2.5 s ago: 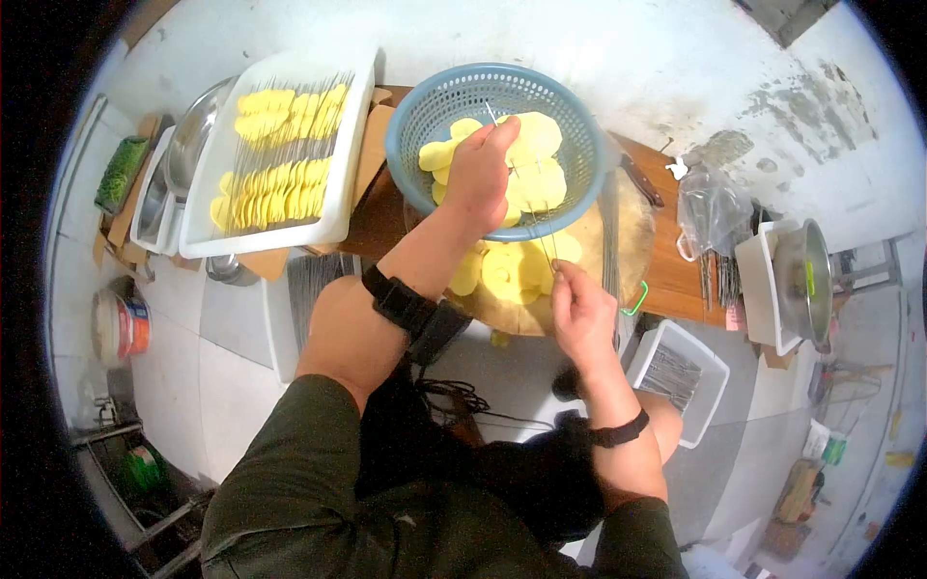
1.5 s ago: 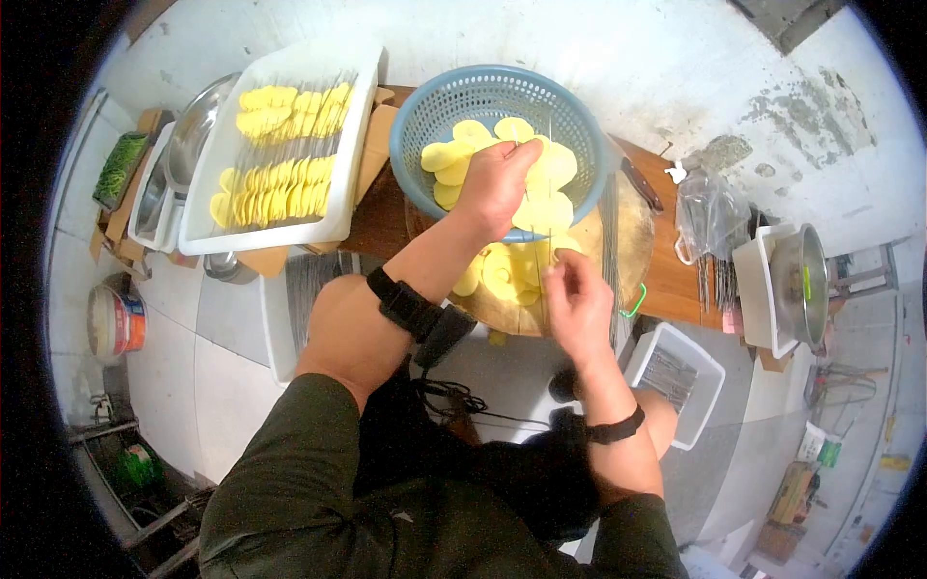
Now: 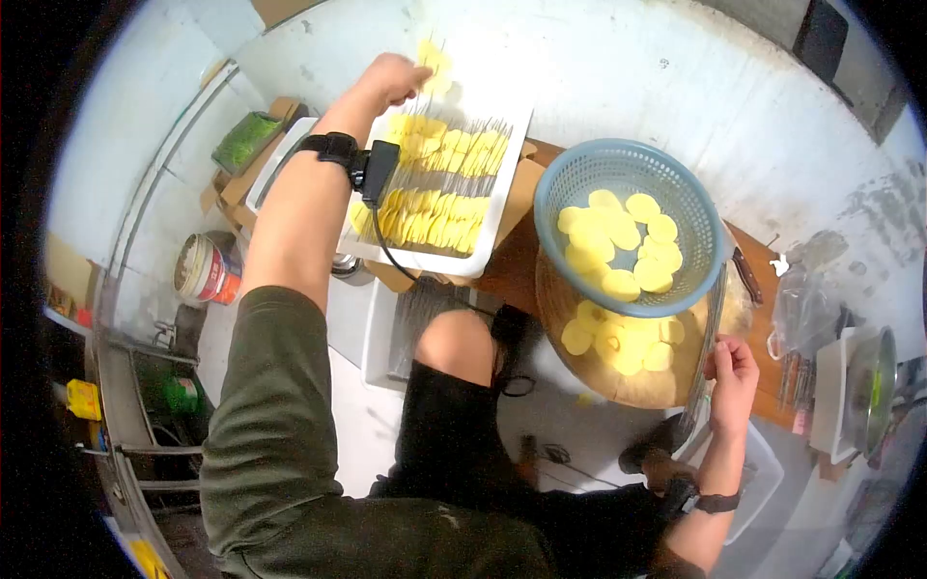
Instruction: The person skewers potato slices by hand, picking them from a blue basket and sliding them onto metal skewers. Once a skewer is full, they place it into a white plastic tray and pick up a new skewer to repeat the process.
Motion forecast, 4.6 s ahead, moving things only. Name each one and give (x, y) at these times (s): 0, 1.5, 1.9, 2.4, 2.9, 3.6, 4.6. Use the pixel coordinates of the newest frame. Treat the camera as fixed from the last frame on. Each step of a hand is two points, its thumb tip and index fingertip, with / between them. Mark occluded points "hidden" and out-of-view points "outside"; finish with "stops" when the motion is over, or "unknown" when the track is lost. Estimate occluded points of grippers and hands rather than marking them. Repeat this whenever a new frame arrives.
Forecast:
metal skewers loaded with potato slices: (430, 69) (421, 134) (427, 134) (420, 139) (428, 143) (415, 142) (415, 142)
thin metal skewers: hidden hidden hidden hidden (713, 316) (732, 327) (747, 336)
round potato slices: hidden hidden hidden hidden hidden (590, 245) (609, 178)
left hand: (433, 68)/(420, 85) (413, 128)/(413, 138) (418, 127)/(418, 134) (414, 143)/(410, 150) (446, 112)/(432, 122) (577, 243)/(590, 220) (605, 178)/(606, 177)

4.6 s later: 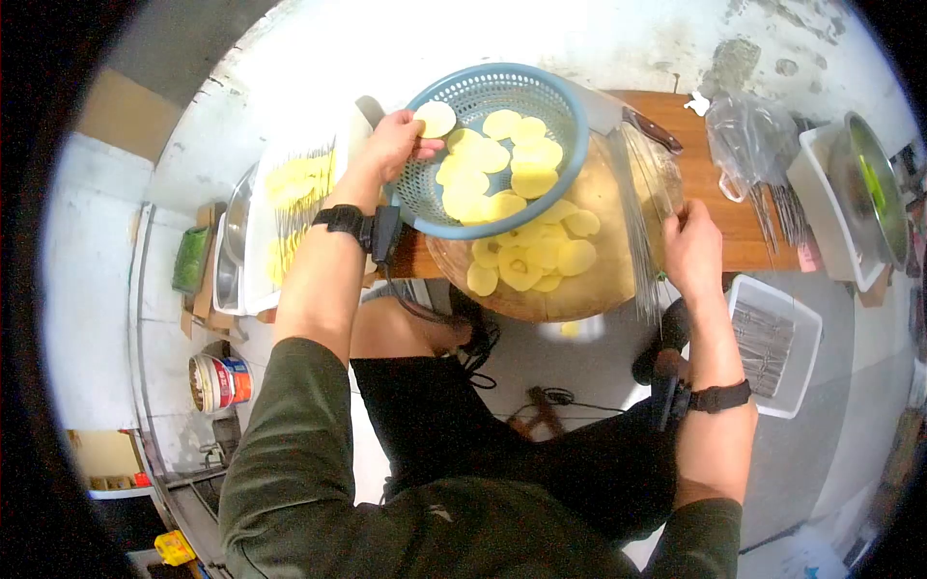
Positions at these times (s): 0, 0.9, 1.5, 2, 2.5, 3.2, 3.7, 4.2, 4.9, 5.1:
thin metal skewers: (659, 188) (551, 187) (544, 195) (545, 194) (544, 194) (537, 200) (562, 179) (617, 153) stops
round potato slices: (433, 120) (446, 127) (441, 124) (442, 126) (461, 131) (462, 134) (530, 161) (588, 125) (582, 133) (588, 136)
round potato slices: hidden hidden hidden hidden hidden hidden hidden (467, 187) (452, 146) (460, 158)
left hand: (426, 123)/(433, 121) (446, 124)/(454, 117) (443, 122)/(454, 115) (443, 125)/(452, 114) (461, 129)/(467, 118) (460, 125)/(461, 116) (491, 157)/(495, 150) (458, 206)/(446, 186) (454, 147)/(460, 143) (460, 163)/(462, 159)
right hand: (673, 212)/(678, 213) (562, 246)/(562, 248) (561, 254)/(562, 255) (555, 257)/(553, 261) (546, 256)/(544, 255) (538, 260)/(536, 261) (566, 224)/(561, 229) (618, 201)/(613, 201) (613, 207)/(608, 212) (617, 213)/(613, 212)

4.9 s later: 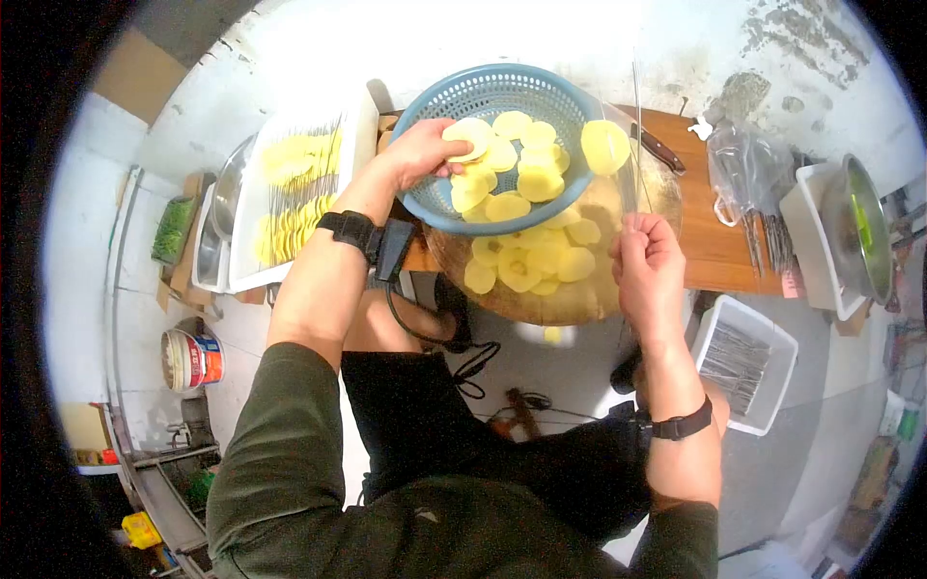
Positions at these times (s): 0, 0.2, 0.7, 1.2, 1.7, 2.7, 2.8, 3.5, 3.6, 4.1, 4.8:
thin metal skewers: (634, 171) (636, 175) (638, 166) (645, 172) (559, 199) (550, 201) (549, 203) (545, 207) (546, 206) (543, 208) (536, 201)
round potato slices: (605, 146) (611, 150) (614, 143) (621, 144) (529, 194) (525, 203) (525, 204) (523, 206) (522, 205) (517, 206) (513, 194)
oval potato slices: (539, 182) (539, 182) (542, 181) (510, 149) (456, 147) (435, 122) (432, 122) (431, 125) (433, 126) (433, 126) (450, 133)
left hand: (471, 142)/(475, 138) (474, 159)/(474, 154) (531, 188)/(515, 172) (518, 152)/(516, 148) (472, 146)/(481, 134) (461, 121)/(467, 119) (459, 121)/(468, 119) (458, 122)/(465, 119) (459, 122)/(466, 119) (459, 125)/(467, 120) (476, 137)/(481, 132)
right hand: (627, 221)/(620, 224) (629, 227)/(625, 225) (634, 220)/(629, 217) (640, 220)/(635, 220) (571, 251)/(569, 257) (561, 261)/(558, 264) (560, 261)/(559, 265) (559, 264)/(558, 264) (557, 265)/(556, 264) (552, 266)/(548, 262) (549, 257)/(546, 256)

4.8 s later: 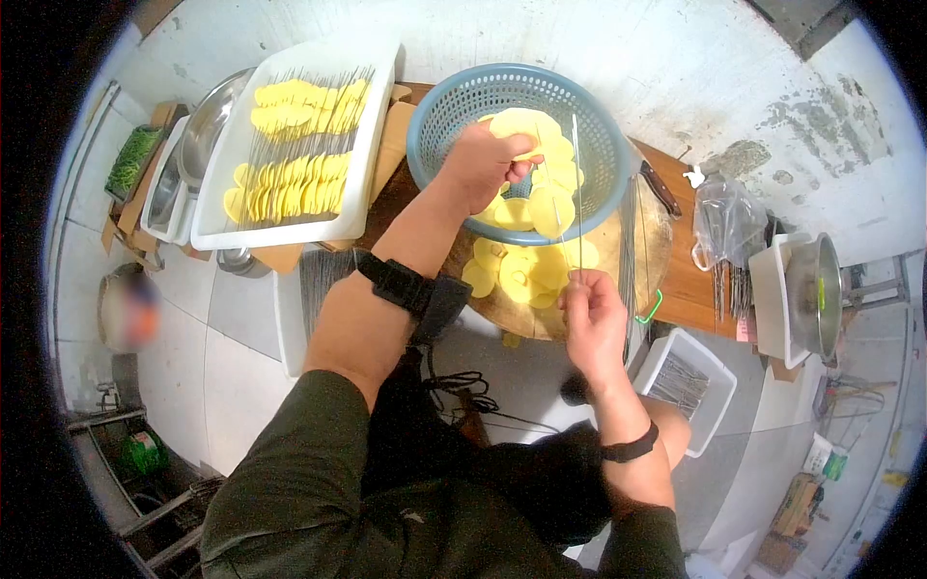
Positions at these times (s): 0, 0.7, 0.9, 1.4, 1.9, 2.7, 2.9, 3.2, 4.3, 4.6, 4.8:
thin metal skewers: (574, 223) (572, 229) (573, 230) (581, 220) (576, 212) (575, 206) stops
round potato slices: (552, 210) (548, 212) (549, 211) (559, 198) (555, 192) (557, 196) (554, 200) (549, 200) (556, 191) stops
oval potato slices: (524, 135) (529, 131) (533, 134) (549, 142) (543, 138) (543, 127) (537, 129) (533, 131) (545, 139) stops
left hand: (533, 143)/(536, 139) (540, 129)/(537, 115) (545, 137)/(541, 120) (565, 153)/(572, 144) (558, 150)/(566, 139) (557, 149)/(573, 142) (552, 145)/(557, 145) (542, 145)/(551, 148) (553, 145)/(564, 137) stops
right hand: (576, 280)/(570, 278) (566, 282)/(560, 281) (567, 281)/(562, 278) (578, 268)/(573, 267) (572, 259)/(568, 257) (572, 250)/(567, 247) (572, 251)/(566, 249) (568, 251)/(563, 249) (568, 246)/(561, 242) stops

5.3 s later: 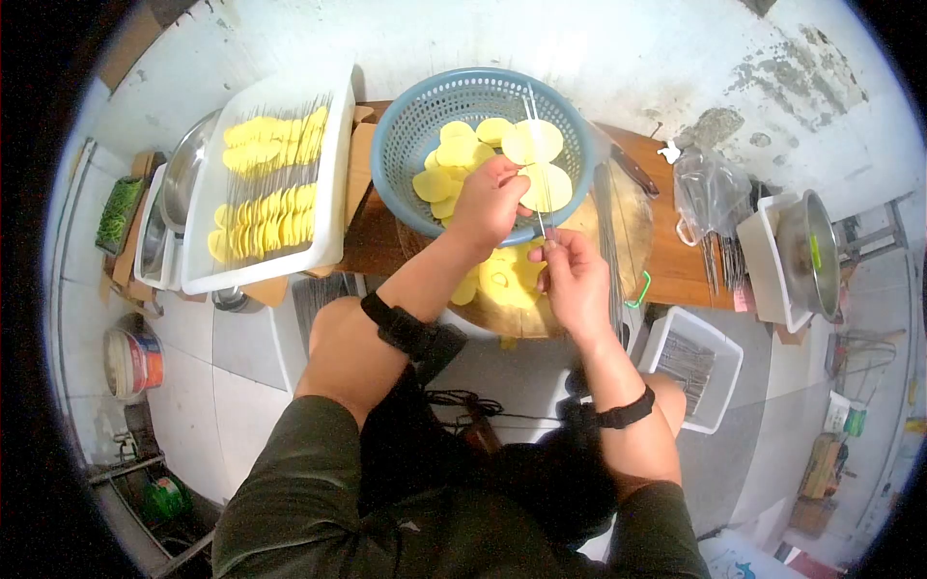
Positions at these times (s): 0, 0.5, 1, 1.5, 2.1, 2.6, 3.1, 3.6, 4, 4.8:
thin metal skewers: (542, 195) (531, 197) (535, 199) (538, 199) (536, 198) (523, 211) (527, 214) stops
round potato slices: (545, 187) (531, 173) (535, 176) (534, 176) (526, 165) (518, 185) stops
oval potato slices: (532, 142) (509, 125) (512, 127) (514, 126) (505, 114) (472, 95) (480, 91) (479, 91) (476, 90) (486, 101)
left hand: (528, 169)/(527, 177) (520, 150)/(527, 140) (527, 158)/(517, 158) (527, 161)/(522, 160) (511, 145)/(514, 139) (483, 119)/(489, 105) (492, 119)/(493, 101) (492, 121)/(491, 99) (490, 116)/(490, 95) (498, 122)/(503, 103)
right hand: (549, 241)/(542, 235) (559, 247)/(557, 235) (560, 246)/(557, 248) (563, 244)/(559, 249) (553, 253)/(553, 249) (557, 280)/(555, 276) (556, 283)/(553, 282) (553, 282)/(550, 283) (551, 279)/(549, 279) (551, 274)/(551, 271)

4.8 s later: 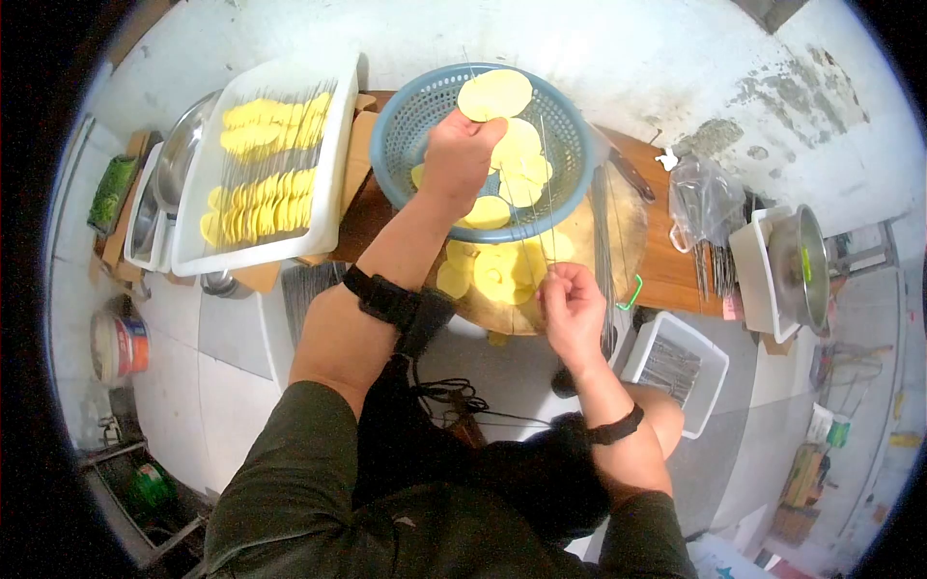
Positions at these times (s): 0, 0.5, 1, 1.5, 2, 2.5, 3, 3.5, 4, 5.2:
round potato slices: (523, 181) (519, 182) (519, 182) (518, 181) (520, 164) (520, 166) (520, 166) (520, 175) (511, 179) (518, 205)
oval potato slices: (495, 96) (485, 92) (488, 92) (488, 94) (498, 100) (500, 103) (497, 102) (504, 115) (499, 127) (516, 156)
left hand: (506, 118)/(511, 99) (498, 112)/(502, 98) (498, 114)/(502, 101) (497, 118)/(504, 107) (511, 123)/(518, 101) (509, 125)/(518, 100) (509, 125)/(519, 99) (514, 138)/(525, 114) (483, 105)/(497, 111) (509, 130)/(517, 138)
right hand: (548, 272)/(548, 269) (543, 272)/(542, 272) (535, 274)/(536, 271) (535, 269)/(535, 266) (540, 260)/(539, 260) (534, 264)/(531, 265) (536, 260)/(534, 261) (537, 253)/(534, 253) (536, 252)/(534, 250) (535, 235)/(531, 240)

